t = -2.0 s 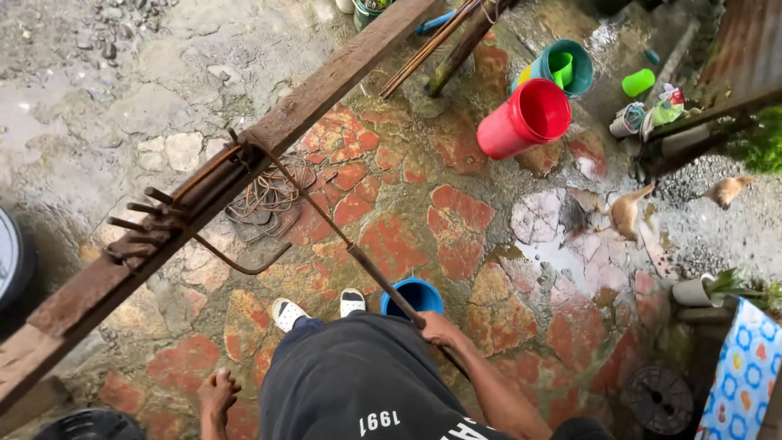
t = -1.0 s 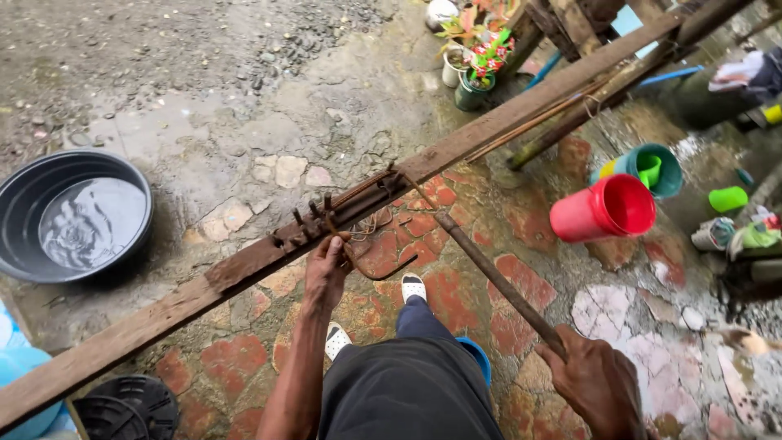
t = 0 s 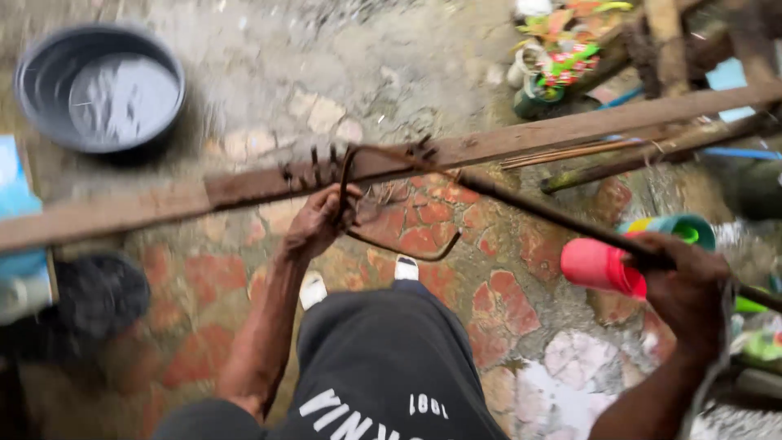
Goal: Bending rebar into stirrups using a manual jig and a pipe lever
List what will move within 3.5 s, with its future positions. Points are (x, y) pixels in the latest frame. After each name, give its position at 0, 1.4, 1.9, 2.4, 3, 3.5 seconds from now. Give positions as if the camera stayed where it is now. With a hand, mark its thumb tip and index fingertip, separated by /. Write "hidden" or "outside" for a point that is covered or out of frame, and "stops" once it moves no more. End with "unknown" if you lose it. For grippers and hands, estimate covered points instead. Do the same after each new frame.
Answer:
bent rusty rebar stirrup: (346, 174) (344, 190) stops
metal pipe lever: (617, 241) (558, 120) (553, 124) (555, 124) (563, 124) (539, 123)
left hand: (333, 195)/(359, 192) (351, 213)/(361, 215) (348, 210)/(360, 211) (348, 209)/(359, 214) stops
right hand: (623, 258)/(640, 238) (545, 129)/(546, 121) (541, 135)/(538, 124) (566, 136)/(584, 103) (626, 115)/(645, 111) (609, 131)/(642, 129)

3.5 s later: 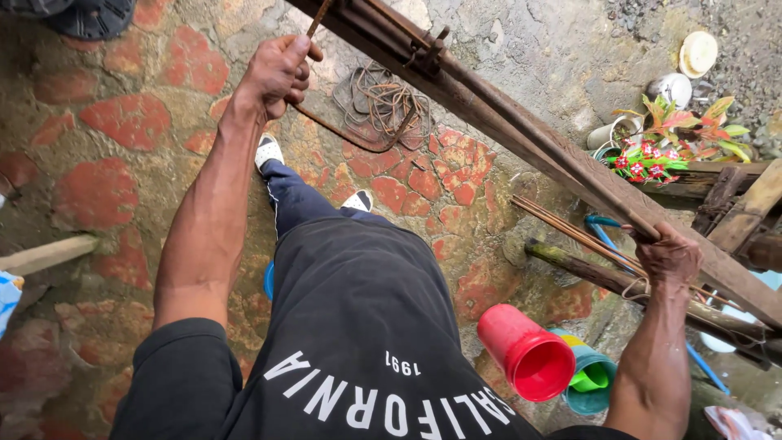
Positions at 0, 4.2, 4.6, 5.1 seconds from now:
bent rusty rebar stirrup: (318, 21) (306, 13) (342, 41) (324, 26)
metal pipe lever: (572, 165) hidden (439, 282) (353, 248)
left hand: (307, 41)/(312, 59) (306, 18)/(307, 41) (344, 48)/(347, 62) (317, 48)/(316, 66)

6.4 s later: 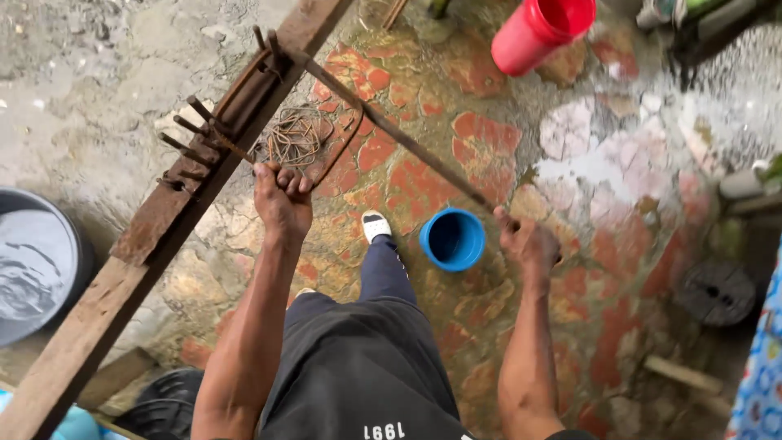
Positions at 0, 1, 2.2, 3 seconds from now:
metal pipe lever: (413, 147) (407, 150) (485, 165) (578, 181)
right hand: (495, 207)/(515, 243) (488, 186)/(481, 219) (529, 192)/(538, 222) (569, 228)/(567, 233)

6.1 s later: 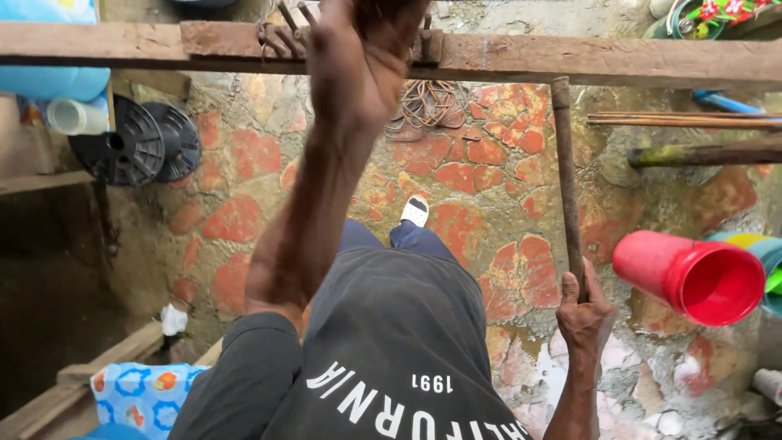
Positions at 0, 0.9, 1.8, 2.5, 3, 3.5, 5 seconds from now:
bent rusty rebar stirrup: (360, 18) (302, 64) (293, 87) (318, 88) (318, 83) (318, 85) (313, 81)
metal pipe lever: (571, 208) (578, 185) (581, 171) (527, 100) (596, 104) (413, 148) (621, 167)
left hand: outside (428, 87)/(435, 83) (377, 130)/(391, 130) (313, 121)/(338, 137) (314, 121)/(337, 139) (316, 121)/(338, 139) (311, 115)/(333, 130)
right hand: (567, 273)/(579, 257) (578, 256)/(592, 239) (578, 247)/(590, 232) (563, 170)/(566, 136) (578, 169)/(598, 126) (418, 162)/(425, 125) (619, 195)/(638, 198)

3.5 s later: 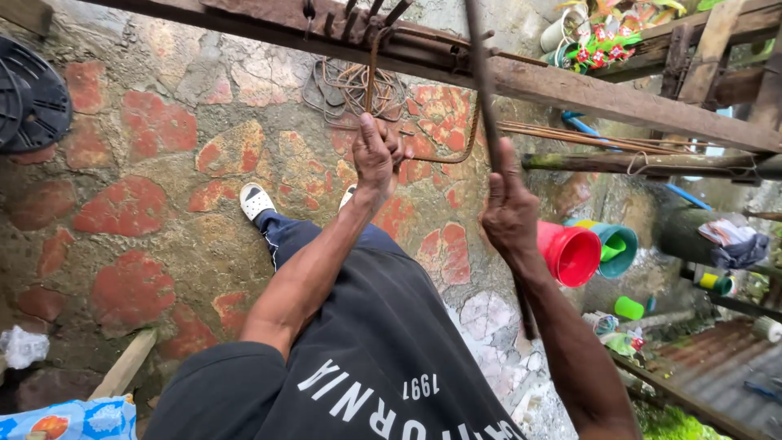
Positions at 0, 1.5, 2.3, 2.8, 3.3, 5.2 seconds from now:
bent rusty rebar stirrup: (371, 79) (375, 76) (358, 74) (349, 75) (366, 78) (364, 86)
metal pipe lever: (496, 159) (598, 181) (631, 123) (604, 89) (598, 82) hidden
left hand: (364, 116)/(384, 137) (367, 110)/(388, 128) (342, 104)/(359, 128) (334, 106)/(350, 130) (352, 102)/(365, 128) (359, 94)/(381, 101)
right hand: (502, 173)/(511, 140) (598, 203)/(605, 204) (628, 128)/(635, 122) (599, 93)/(607, 82) (603, 87)/(610, 78) unknown

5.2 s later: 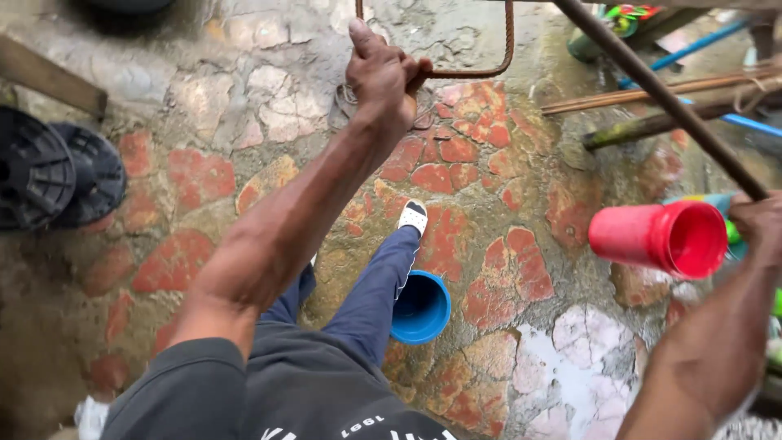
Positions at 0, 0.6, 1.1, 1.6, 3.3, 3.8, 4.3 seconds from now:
bent rusty rebar stirrup: (359, 10) (386, 23) outside outside outside outside outside
metal pipe lever: hidden (590, 195) (566, 169) (563, 164) (510, 278) hidden hidden
left hand: (354, 19)/(385, 31) (380, 32)/(415, 58) (361, 25)/(390, 43) (355, 32)/(360, 71) (371, 11)/(391, 38) (371, 12)/(379, 55) outside

